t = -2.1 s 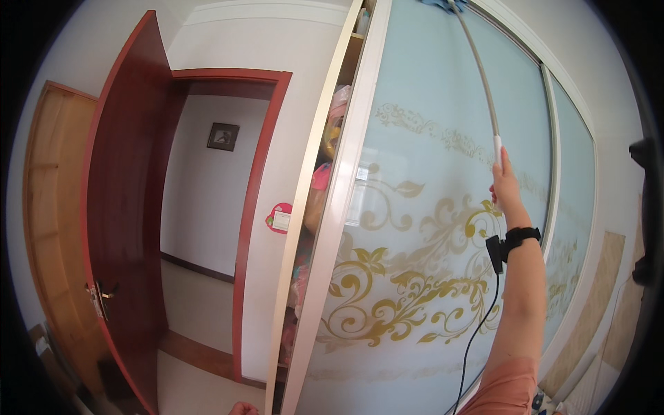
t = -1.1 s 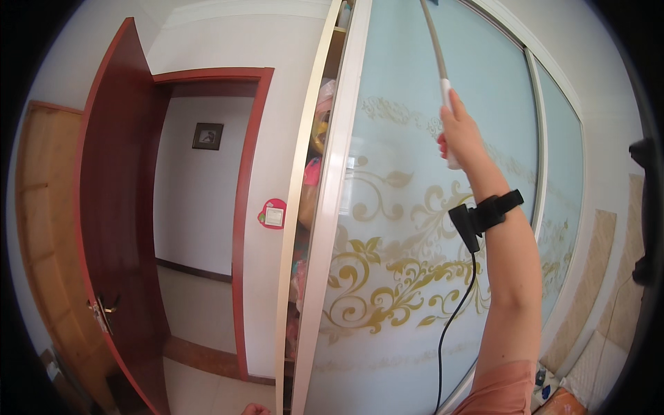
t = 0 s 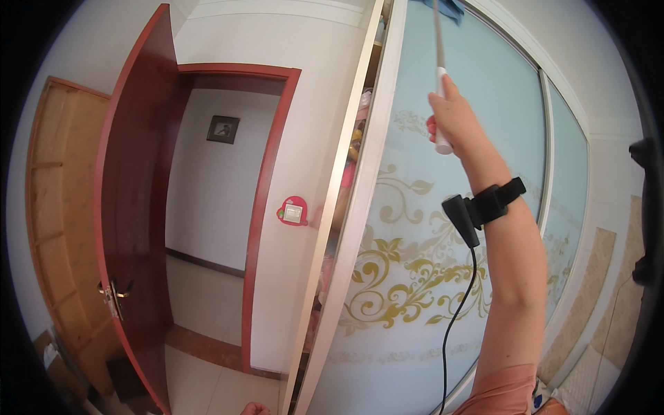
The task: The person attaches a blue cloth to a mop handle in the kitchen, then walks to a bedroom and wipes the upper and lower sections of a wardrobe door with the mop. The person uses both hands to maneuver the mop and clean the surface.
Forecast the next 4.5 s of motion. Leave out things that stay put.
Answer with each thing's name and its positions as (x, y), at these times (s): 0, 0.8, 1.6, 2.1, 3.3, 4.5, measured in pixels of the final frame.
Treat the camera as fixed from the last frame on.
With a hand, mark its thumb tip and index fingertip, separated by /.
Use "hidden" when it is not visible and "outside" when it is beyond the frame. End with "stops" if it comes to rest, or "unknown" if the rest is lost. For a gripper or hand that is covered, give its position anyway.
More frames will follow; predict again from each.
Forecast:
long-handled mop with blue cloth: (440, 54) (496, 70) (488, 62) (453, 52) (512, 119) (567, 164)
left hand: (269, 409)/(270, 411) (269, 404)/(269, 405) (268, 410)/(269, 412) (276, 406)/(275, 408) (322, 398)/(320, 399) (413, 387)/(411, 389)
right hand: (434, 95)/(445, 78) (500, 115)/(505, 101) (500, 110)/(506, 97) (467, 102)/(472, 86) (518, 159)/(519, 145) (569, 203)/(570, 194)

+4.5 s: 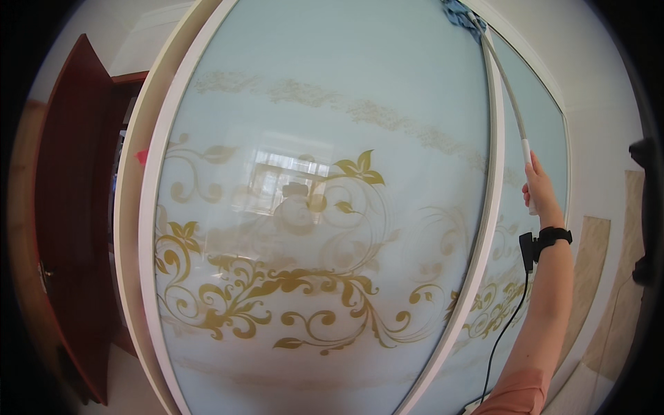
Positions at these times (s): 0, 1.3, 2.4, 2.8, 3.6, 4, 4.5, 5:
long-handled mop with blue cloth: (514, 102) (486, 93) (498, 160) (508, 118) (519, 123) (517, 185) (516, 176) (478, 154)
right hand: (528, 165)/(529, 153) (494, 153)/(496, 135) (503, 277)/(510, 257) (519, 196)/(522, 178) (530, 215)/(538, 182) (512, 316)/(528, 282) (515, 306)/(530, 269) (474, 301)/(491, 268)

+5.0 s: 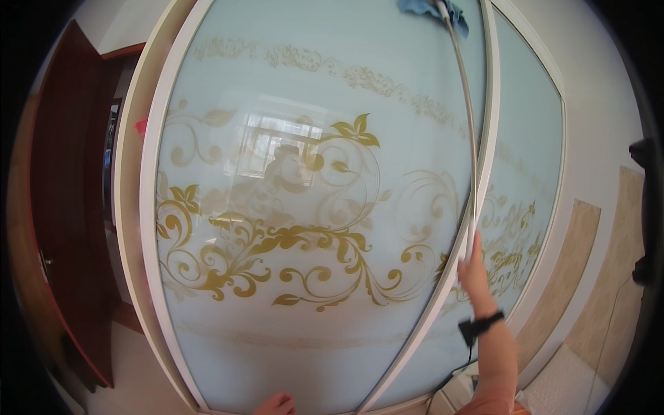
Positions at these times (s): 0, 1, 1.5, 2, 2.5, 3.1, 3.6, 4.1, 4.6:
long-handled mop with blue cloth: (471, 124) (393, 189) (352, 311) (357, 239) (387, 210) (351, 50) (335, 35) (378, 162) (402, 47)
left hand: (294, 401)/(295, 399) (392, 237)/(392, 235) (355, 382)/(354, 382) (364, 319)/(365, 317) (359, 335)/(385, 317) (199, 352)/(205, 330) (171, 360)/(176, 341) (173, 376)/(178, 361) (186, 374)/(189, 358)
right hand: (463, 263)/(479, 232) (352, 394)/(379, 371) outside outside (387, 379)/(386, 381) (370, 189)/(364, 217) (353, 149)/(349, 180) (370, 336)/(364, 348) (426, 157)/(416, 190)

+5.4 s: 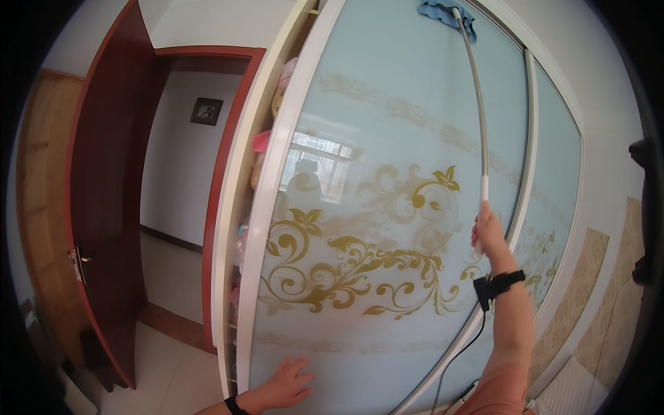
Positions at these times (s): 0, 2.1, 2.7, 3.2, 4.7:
long-handled mop with blue cloth: (481, 114) (321, 26) (410, 44) (331, 14) (391, 5)
left hand: (310, 391)/(314, 378) (225, 362)/(229, 350) (225, 366)/(228, 355) (220, 376)/(223, 364) (223, 385)/(229, 375)
right hand: (484, 209)/(476, 228) (310, 81)/(330, 63) (413, 109)/(424, 92) (328, 65)/(346, 45) (421, 57)/(427, 43)

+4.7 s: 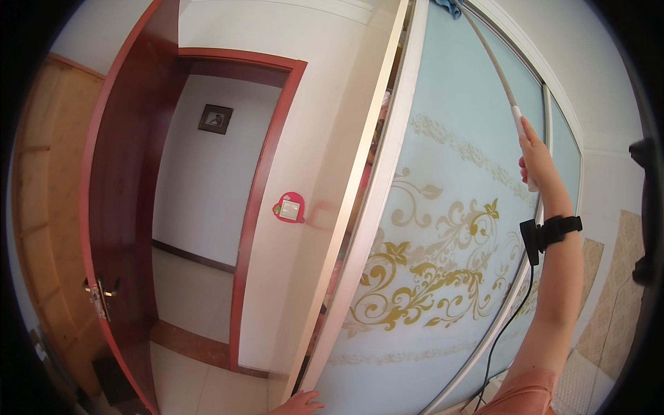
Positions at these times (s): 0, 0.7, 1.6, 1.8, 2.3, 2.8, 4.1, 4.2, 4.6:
long-handled mop with blue cloth: (504, 81) (464, 53) (532, 118) (519, 98) (482, 79) (490, 88) (503, 89) (502, 87) (495, 86)
left hand: (316, 414)/(321, 404) outside/(322, 400) (313, 413)/(320, 401) (312, 413)/(319, 403) outside/(317, 407) (312, 410)/(316, 398) outside/(311, 411) outside/(309, 414) outside/(320, 409)
right hand: (524, 139)/(522, 121) (472, 96)/(473, 79) (523, 180)/(528, 165) (518, 157)/(521, 142) (476, 135)/(481, 117) (491, 149)/(495, 131) (503, 147)/(507, 132) (499, 143)/(504, 128) (495, 140)/(498, 124)

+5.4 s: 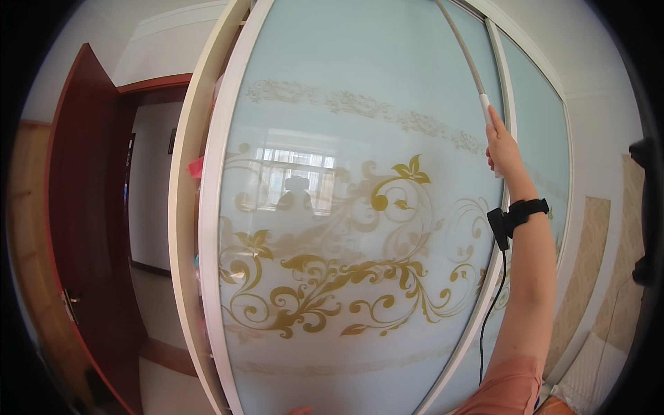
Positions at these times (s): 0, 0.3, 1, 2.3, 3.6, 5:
long-handled mop with blue cloth: (474, 71) (489, 77) (500, 83) (541, 112) (559, 150) (575, 171)
left hand: outside/(314, 409) outside outside outside (475, 386)/(475, 382) (510, 377)/(510, 372)
right hand: (490, 128)/(489, 110) (501, 136)/(503, 118) (509, 136)/(509, 120) (547, 153)/(544, 137) (559, 183)/(559, 170) (575, 196)/(574, 186)

